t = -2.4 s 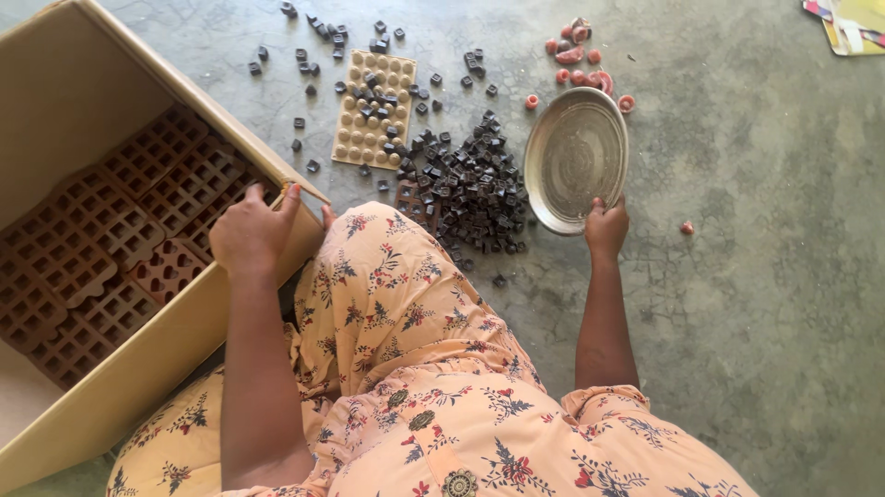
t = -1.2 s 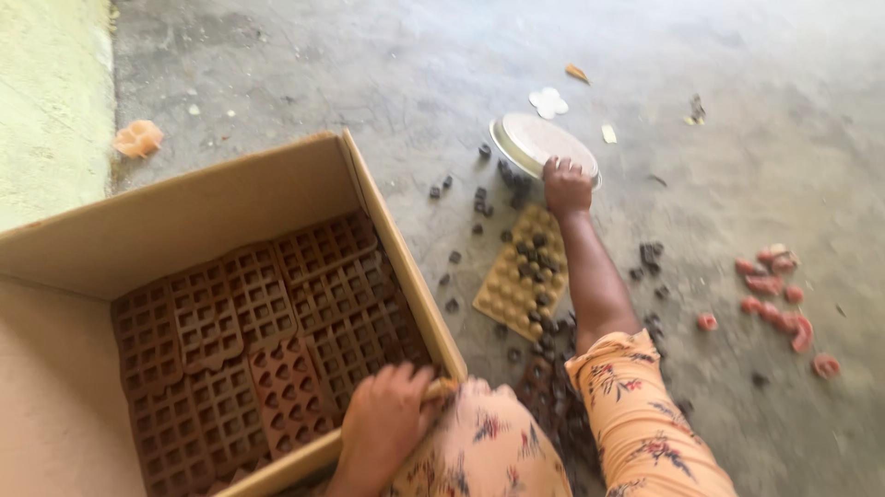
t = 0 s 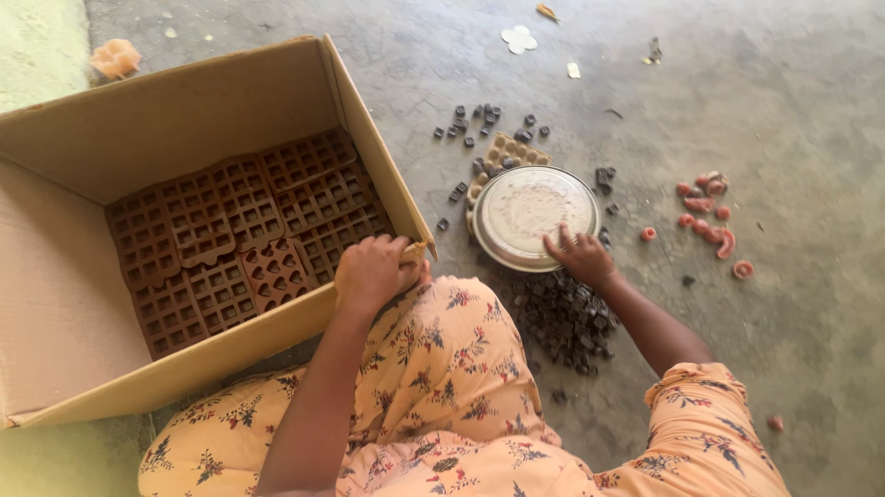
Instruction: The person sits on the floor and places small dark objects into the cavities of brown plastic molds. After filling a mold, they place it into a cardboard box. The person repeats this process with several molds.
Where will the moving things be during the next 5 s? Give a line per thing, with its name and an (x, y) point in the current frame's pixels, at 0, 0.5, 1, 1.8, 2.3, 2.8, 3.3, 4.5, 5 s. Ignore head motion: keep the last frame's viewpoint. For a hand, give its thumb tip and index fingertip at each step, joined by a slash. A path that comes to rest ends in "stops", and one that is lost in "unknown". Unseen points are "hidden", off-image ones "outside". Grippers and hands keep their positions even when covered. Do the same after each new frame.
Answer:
round metal plate: (535, 218) (613, 219) (500, 109) (545, 199) (609, 237) (471, 122) (518, 209) (610, 167) (634, 259)
cardboard box of brown molds: (207, 235) (210, 237) (205, 225) (194, 226) (196, 232) (213, 217) (221, 219) (241, 208) (257, 201)
tan round-cavity mold: (503, 166) (503, 166) (503, 166) (490, 228) (553, 206) stops
left hand: (414, 260)/(402, 250) (417, 258)/(406, 241) (421, 260)/(409, 246) (417, 260)/(408, 240) (418, 257)/(409, 233) (416, 251)/(405, 236) (420, 251)/(408, 231) stops
right hand: (561, 246)/(544, 232) (635, 245)/(638, 226) (517, 133)/(517, 118) (555, 222)/(550, 205) (628, 255)/(628, 241) (489, 138)/(489, 128) (539, 232)/(530, 216) (612, 186)/(612, 171) (640, 279)/(644, 268)

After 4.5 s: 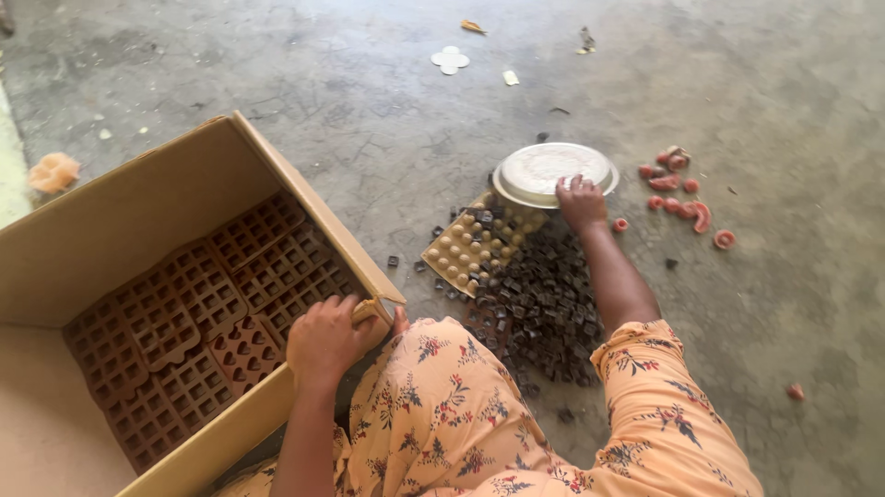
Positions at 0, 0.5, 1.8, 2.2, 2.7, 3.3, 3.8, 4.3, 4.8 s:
round metal plate: (555, 175) (596, 261) (586, 243) (679, 250) (647, 270) (695, 347) stops
cardboard box of brown molds: (173, 324) (189, 307) (210, 292) (242, 276) (236, 282) (228, 289) (189, 317) (181, 331) (207, 286)
left hand: (375, 319)/(353, 299) (376, 318)/(357, 294) (382, 312)/(359, 294) (380, 312)/(355, 291) (380, 315)/(356, 293) (383, 314)/(355, 290) (381, 320)/(350, 293) (383, 320)/(353, 295) (384, 309)/(357, 281)
right hand: (564, 189)/(561, 174) (612, 278)/(614, 266) (608, 266)/(607, 253) (714, 308)/(716, 292) (694, 312)/(691, 293) (698, 382)/(685, 392) (643, 337)/(648, 340) (454, 277)/(454, 261) (484, 375)/(472, 347)

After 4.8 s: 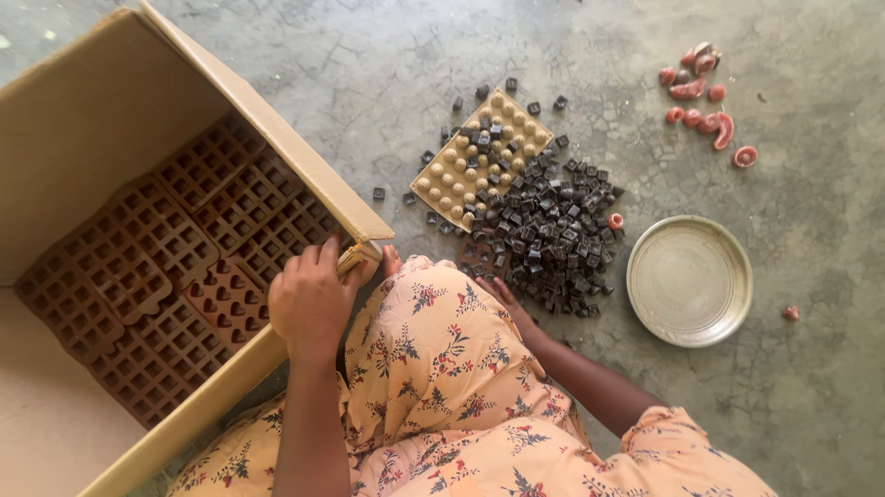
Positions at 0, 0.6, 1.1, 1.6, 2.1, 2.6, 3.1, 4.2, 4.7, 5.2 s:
brown square-cavity mold: (483, 257) (491, 249) (576, 223) (604, 297) (487, 278) (478, 263) (515, 245) (522, 262) (537, 263) (522, 260)
cardboard box of brown molds: (159, 248) (190, 255) (160, 336) (214, 448) stops
left hand: (364, 266)/(330, 237) (363, 267)/(334, 237) (361, 270)/(323, 239) (557, 337)/(563, 282) (494, 283)/(485, 263) (484, 270)/(474, 249) (524, 257)/(512, 246) (524, 277)/(522, 249) (539, 276)/(533, 247) (523, 267)/(511, 240)
right hand: (475, 321)/(462, 293) (498, 269)/(485, 254) (600, 219)/(599, 210) (626, 290)/(607, 268) (515, 370)/(514, 341) (480, 314)/(471, 296) (600, 299)/(603, 283) (554, 285)/(561, 273) (574, 281)/(569, 269) (597, 266)/(595, 252)

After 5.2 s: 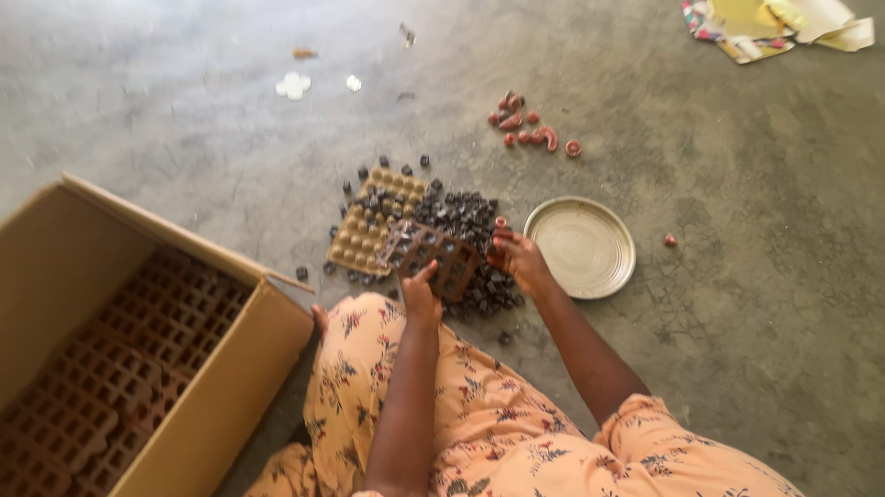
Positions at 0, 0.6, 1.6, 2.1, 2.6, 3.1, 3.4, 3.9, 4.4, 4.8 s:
brown square-cavity mold: (433, 258) (423, 249) (425, 251) (424, 244) (414, 246) (424, 253) (413, 243) (417, 243) (427, 251) (426, 251)
right hand: (496, 240)/(493, 234) (448, 280)/(458, 261) (494, 232)/(494, 227) (448, 273)/(459, 266) (473, 260)/(471, 252) (476, 249)/(475, 238) (435, 261)/(446, 247) (456, 246)/(455, 243) (459, 229)/(458, 220) (455, 243)/(451, 229)

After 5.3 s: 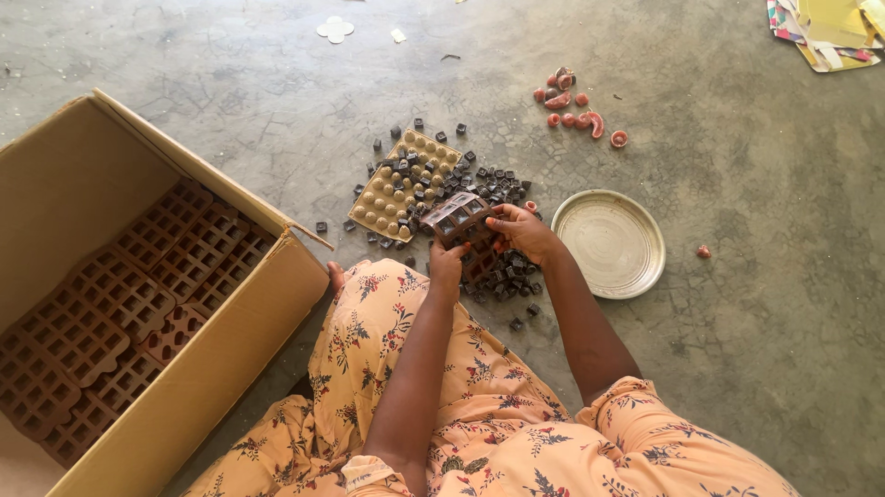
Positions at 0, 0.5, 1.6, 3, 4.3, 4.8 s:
left hand: (466, 244)/(456, 225) (464, 242)/(451, 221) (449, 234)/(444, 226) (447, 237)/(439, 227) (467, 242)/(461, 225) (469, 249)/(459, 224)
right hand: (489, 219)/(487, 217) (485, 233)/(484, 214) (506, 221)/(502, 204) (499, 224)/(494, 218) (484, 221)/(477, 211) (480, 226)/(476, 217)

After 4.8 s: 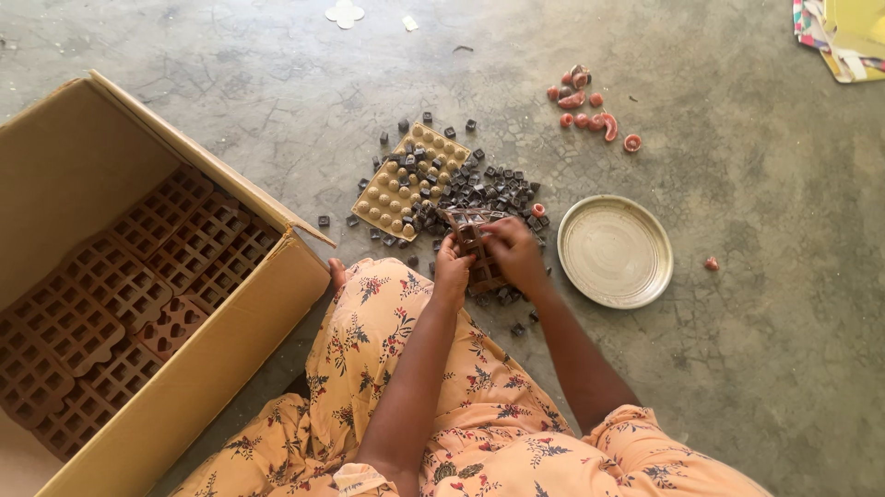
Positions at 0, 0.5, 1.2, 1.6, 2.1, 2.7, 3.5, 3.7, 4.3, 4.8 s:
brown square-cavity mold: (477, 244) (466, 239) (467, 245) (475, 250) (472, 255) (472, 251) (473, 257) (475, 259) (480, 270) (487, 273)
left hand: (475, 257)/(465, 231) (470, 252)/(453, 233) (462, 238)/(453, 235) (463, 240)/(453, 239) (468, 243)/(461, 236) (464, 242)/(459, 233) (471, 253)/(465, 240) (471, 255)/(470, 241) (476, 260)/(474, 243) (485, 263)/(483, 250)
right hand: (488, 235)/(484, 226) (473, 258)/(462, 242) (470, 244)/(483, 239) (509, 232)/(510, 230) (484, 244)/(491, 229) (513, 233)/(509, 229) (467, 254)/(474, 231) (464, 251)/(474, 230) (479, 245)/(484, 239) (489, 242)/(489, 241)

